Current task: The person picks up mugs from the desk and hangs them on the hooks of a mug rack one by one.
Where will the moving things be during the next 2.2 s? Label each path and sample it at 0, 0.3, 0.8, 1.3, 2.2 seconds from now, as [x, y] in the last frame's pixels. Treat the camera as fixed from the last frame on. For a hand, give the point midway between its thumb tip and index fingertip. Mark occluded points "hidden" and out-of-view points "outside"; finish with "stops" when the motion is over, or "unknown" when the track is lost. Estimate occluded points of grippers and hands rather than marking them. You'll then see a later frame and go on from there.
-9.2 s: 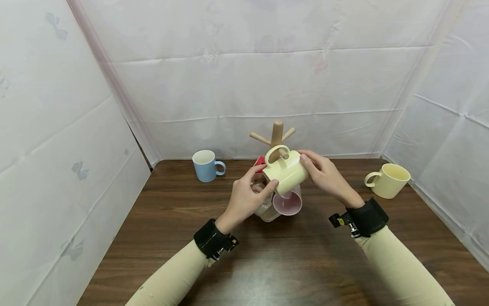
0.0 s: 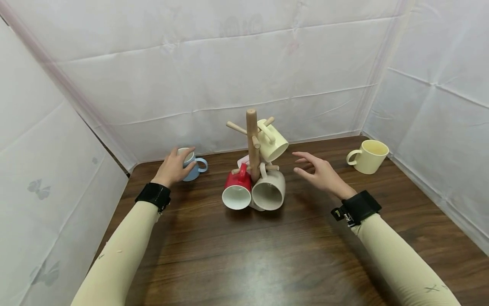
light blue mug: [189, 166] [189, 165] [189, 165] [189, 165] [200, 169]
right hand: [289, 162] [288, 165] [285, 165] [289, 164] [286, 151]

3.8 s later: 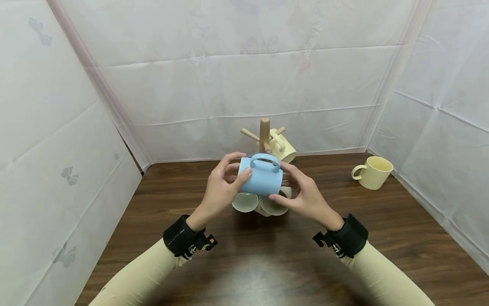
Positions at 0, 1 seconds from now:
right hand: [268, 181] [275, 173]

